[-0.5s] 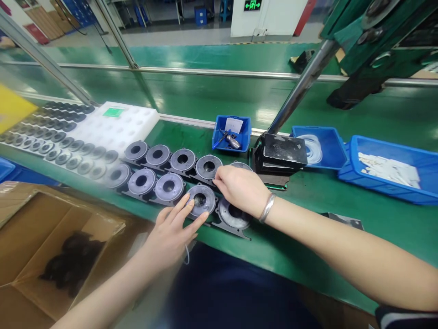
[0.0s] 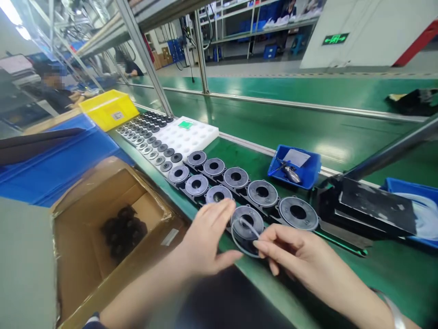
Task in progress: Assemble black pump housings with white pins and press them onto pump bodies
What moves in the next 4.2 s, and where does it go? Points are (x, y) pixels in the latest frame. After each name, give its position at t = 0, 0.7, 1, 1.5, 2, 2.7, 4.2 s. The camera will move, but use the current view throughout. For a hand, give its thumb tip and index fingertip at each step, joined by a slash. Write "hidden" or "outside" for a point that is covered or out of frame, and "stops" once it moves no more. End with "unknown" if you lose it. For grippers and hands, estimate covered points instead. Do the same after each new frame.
translucent white sealing ring: (246, 237) (290, 249) (287, 247) (287, 253) (287, 253) (285, 253) (284, 254)
left hand: (235, 243)/(231, 203) (217, 234)/(217, 205) (271, 288)/(283, 259) (260, 269)/(274, 254) (258, 270)/(279, 261) (257, 265)/(275, 260) (263, 280)/(292, 278)
right hand: (254, 242)/(264, 260) (304, 246)/(305, 253) (303, 244)/(303, 253) (303, 247)/(307, 257) (307, 244)/(313, 254) (306, 248)/(310, 255) (315, 255)/(319, 265)

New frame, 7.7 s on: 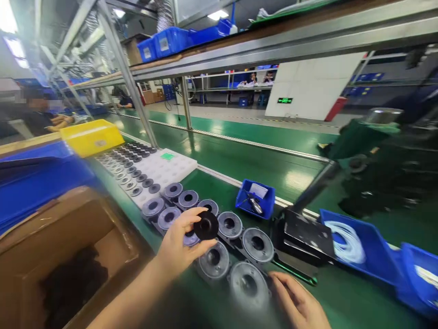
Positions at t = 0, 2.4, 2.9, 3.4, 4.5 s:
black impeller rotor: (206, 225) (258, 243) stops
black impeller rotor: hidden (154, 187) (154, 180) (194, 204) (258, 288)
left hand: (211, 240)/(200, 219) (160, 191)/(157, 188) (146, 175)/(154, 178) (183, 199)/(198, 198) (268, 328)/(263, 290)

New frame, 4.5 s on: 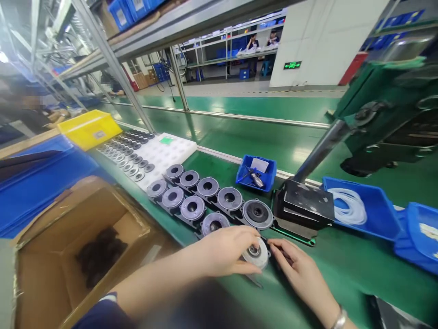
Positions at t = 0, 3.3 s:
left hand: (264, 279)/(260, 250) (191, 184)/(189, 182)

